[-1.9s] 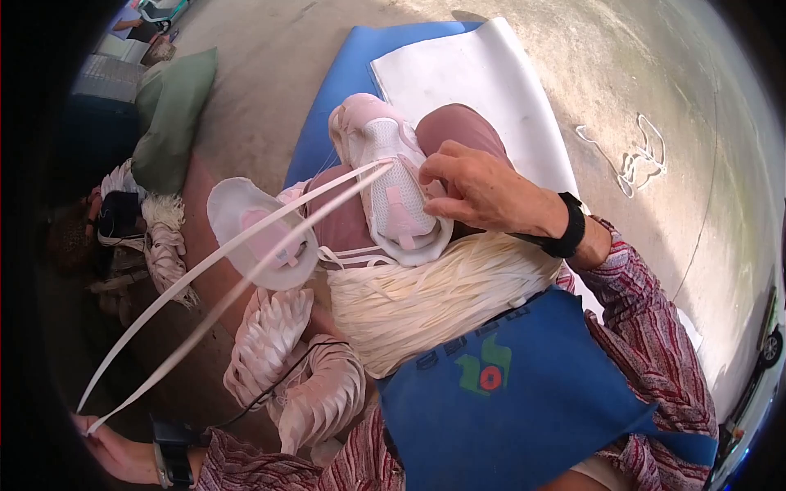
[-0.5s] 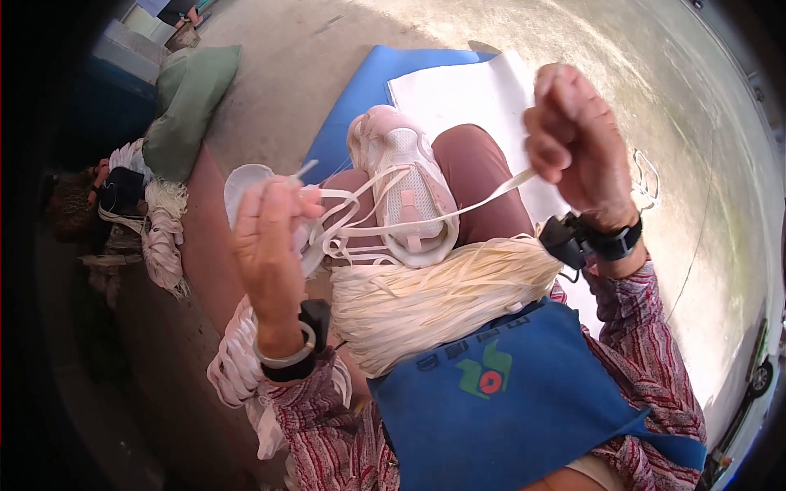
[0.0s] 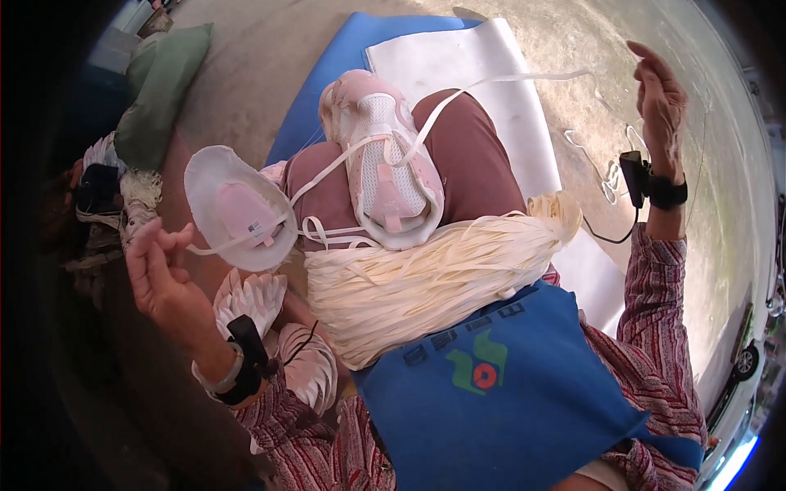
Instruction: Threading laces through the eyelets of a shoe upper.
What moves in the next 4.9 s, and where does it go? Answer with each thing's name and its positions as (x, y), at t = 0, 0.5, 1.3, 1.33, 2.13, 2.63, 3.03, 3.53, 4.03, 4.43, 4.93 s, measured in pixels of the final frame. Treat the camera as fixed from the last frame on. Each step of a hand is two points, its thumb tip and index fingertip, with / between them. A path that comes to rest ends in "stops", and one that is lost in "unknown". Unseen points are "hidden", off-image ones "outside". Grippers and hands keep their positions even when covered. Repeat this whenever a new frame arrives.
white flat shoelace: (383, 142) (386, 139) (387, 138) (387, 137) (384, 135) (385, 137) (386, 139) (388, 139) (391, 137) (387, 141) (405, 130)
pink and white shoe upper: (381, 160) (390, 153) (390, 153) (389, 152) (387, 150) (388, 151) (389, 153) (389, 154) (390, 148) (387, 152) (390, 130)
left hand: (156, 233)/(158, 212) (360, 150)/(357, 137) (352, 146)/(355, 135) (351, 145)/(354, 134) (347, 172)/(352, 170) (352, 149)/(350, 148) (353, 142)/(351, 143) (362, 139)/(359, 143) (368, 137)/(360, 138) (365, 140)/(356, 138) (399, 146)/(387, 143)
right hand: (652, 72)/(642, 53) (420, 157)/(419, 145) (422, 138)/(422, 131) (422, 136)/(421, 129) (427, 137)/(423, 132) (420, 133)/(421, 133) (420, 135)/(425, 136) (416, 134)/(424, 139) (420, 157)/(427, 140) (426, 159)/(423, 148) (427, 150)/(427, 139)

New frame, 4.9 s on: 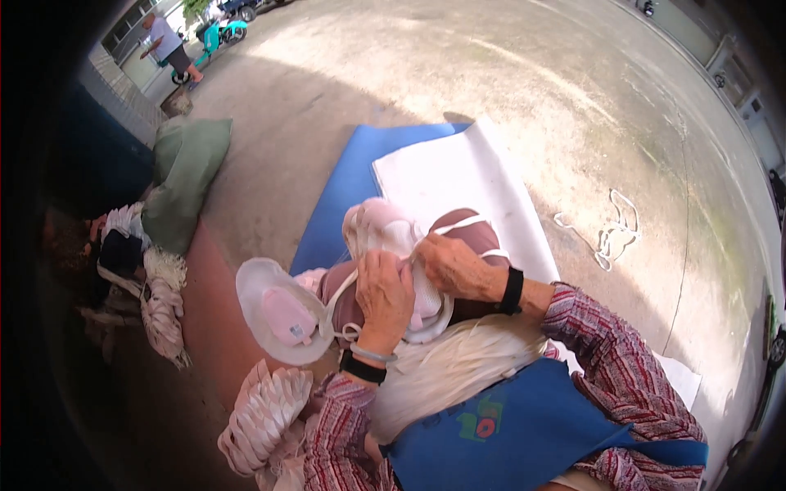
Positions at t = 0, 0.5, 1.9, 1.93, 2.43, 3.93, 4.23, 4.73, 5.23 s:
white flat shoelace: (410, 255) (417, 252) (386, 264) (387, 264) (387, 259) (392, 275) (442, 325) (432, 315) (414, 303)
pink and white shoe upper: (399, 258) (405, 259) (389, 271) (390, 269) (393, 265) (400, 277) stops
left hand: (407, 269)/(398, 267) (404, 275)/(402, 275) (380, 289)/(381, 269) (379, 289)/(381, 269) (382, 281)/(379, 264) (407, 296)/(420, 304) (497, 387)/(497, 382) (387, 311)/(387, 315) (383, 271)/(379, 267)
right hand: (429, 270)/(428, 260) (423, 281)/(422, 267) (399, 282)/(406, 275) (399, 281)/(405, 275) (396, 276)/(402, 270) (458, 336)/(466, 361) (433, 292)/(423, 313) (443, 336)/(440, 352) (413, 342)/(435, 354)

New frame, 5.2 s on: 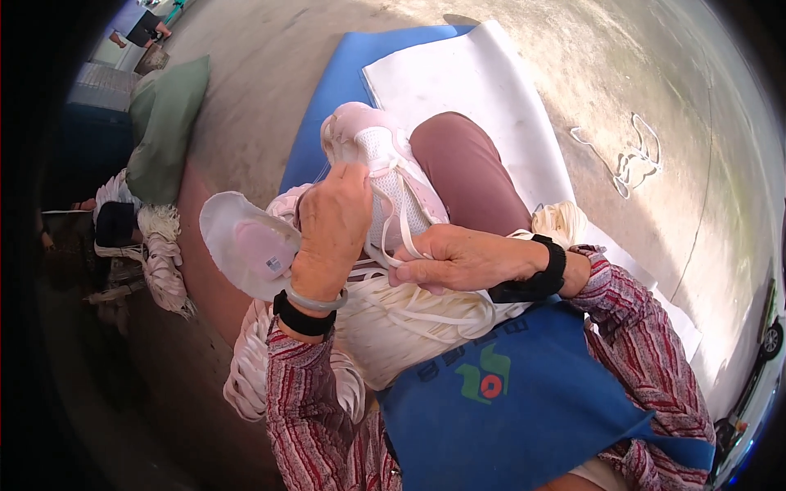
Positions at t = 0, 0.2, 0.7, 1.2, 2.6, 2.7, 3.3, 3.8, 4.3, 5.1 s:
white flat shoelace: (400, 221) (396, 219) (391, 222) (403, 229) (411, 255) (404, 255) (398, 252) (401, 251) (395, 253) (373, 240)
left hand: (362, 181)/(358, 177) (333, 176)/(340, 182) (354, 179)/(357, 174) (335, 179)/(358, 181) (370, 217)/(378, 233) (387, 204)/(404, 219) (394, 213)/(403, 219) (402, 223)/(408, 228) (401, 224)/(408, 224) (368, 238)/(377, 245)
right hand: (396, 276)/(427, 288) (399, 265)/(402, 279) (398, 272)/(401, 282) (408, 268)/(414, 283) (425, 332)/(431, 328) (426, 339)/(426, 331) (405, 164)/(412, 156) (409, 166)/(416, 158) (406, 174)/(400, 168) (406, 168)/(406, 158)

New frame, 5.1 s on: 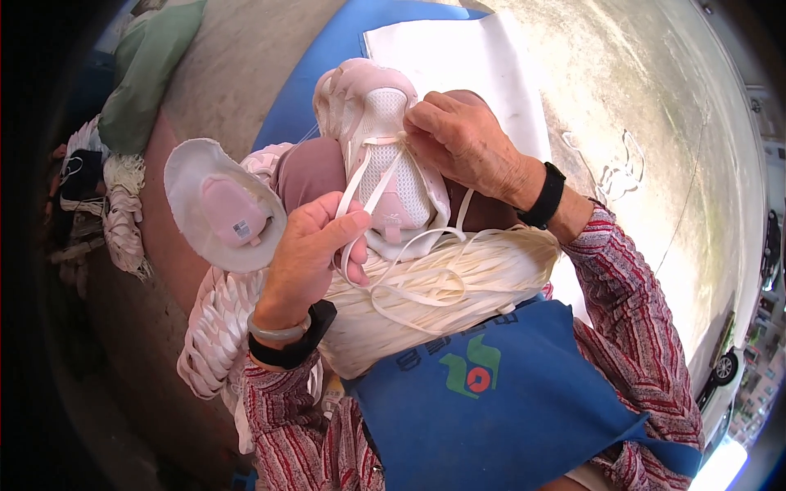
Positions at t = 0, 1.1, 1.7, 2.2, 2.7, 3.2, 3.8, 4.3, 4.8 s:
white flat shoelace: (366, 215) (411, 229) (372, 209) (245, 154) (200, 160) (162, 181) (146, 207) (280, 352) (353, 263)
left hand: (362, 212)/(369, 221) (437, 279)/(435, 284) (360, 248)/(399, 270) (124, 157)/(130, 148) (76, 183)/(76, 184) (61, 220)/(77, 248) (54, 235)/(82, 286) outside (329, 286)/(336, 275)
right hand: (414, 139)/(417, 128) (399, 214)/(412, 187) (405, 182)/(395, 187) (514, 129)/(494, 128) (371, 214)/(349, 211) (387, 248)/(382, 235) (394, 215)/(382, 197) (357, 255)/(293, 216) (373, 277)/(394, 264)

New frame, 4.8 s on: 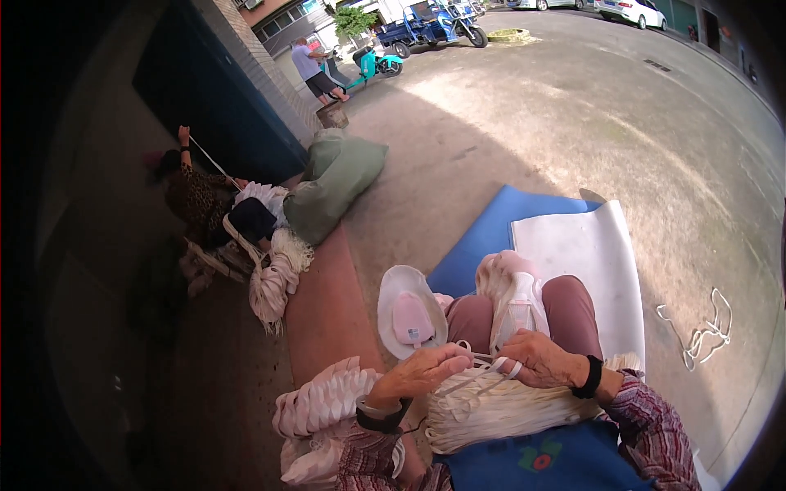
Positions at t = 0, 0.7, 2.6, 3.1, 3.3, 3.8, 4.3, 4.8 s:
white flat shoelace: (486, 362) (510, 368) (513, 324) (485, 302) (488, 302) (510, 306) (513, 310) (521, 294)
left hand: (469, 370)/(471, 373) (525, 321)/(529, 330) (504, 339)/(503, 360) (340, 291)/(358, 296) (275, 297)/(288, 295) (223, 321)/(229, 303) (303, 289)/(322, 313) (229, 323)/(244, 327)
right hand: (497, 366)/(508, 368) (491, 445)/(453, 435) (525, 322)/(517, 331) (557, 301)/(555, 313) (566, 299)/(565, 310) (588, 285)/(584, 294) (598, 296)/(594, 302) (606, 279)/(600, 283)

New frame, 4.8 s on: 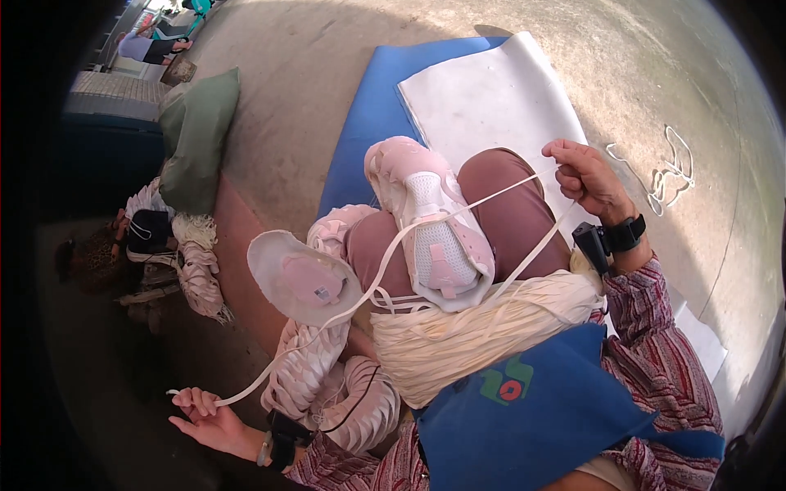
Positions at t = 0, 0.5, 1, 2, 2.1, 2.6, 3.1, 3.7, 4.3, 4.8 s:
white flat shoelace: (430, 221) (458, 227) (436, 236) (443, 234) (440, 233) (443, 235) (442, 232) stops
left hand: (173, 407)/(183, 402) (420, 250)/(407, 242) (408, 248)/(401, 257) (401, 244)/(397, 256) (403, 250)/(399, 259) (334, 248)/(335, 234) (379, 259)/(387, 251) (347, 238)/(346, 236) (398, 256)/(399, 249) (402, 240)/(407, 241)
right hand: (555, 151)/(547, 156) (569, 196)/(565, 199) (472, 253)/(479, 244) (497, 227)/(512, 236) (508, 214)/(524, 216) (531, 238)/(524, 228) (530, 270)/(528, 267) (532, 232)/(528, 223) (520, 263)/(512, 258) (487, 229)/(486, 222)

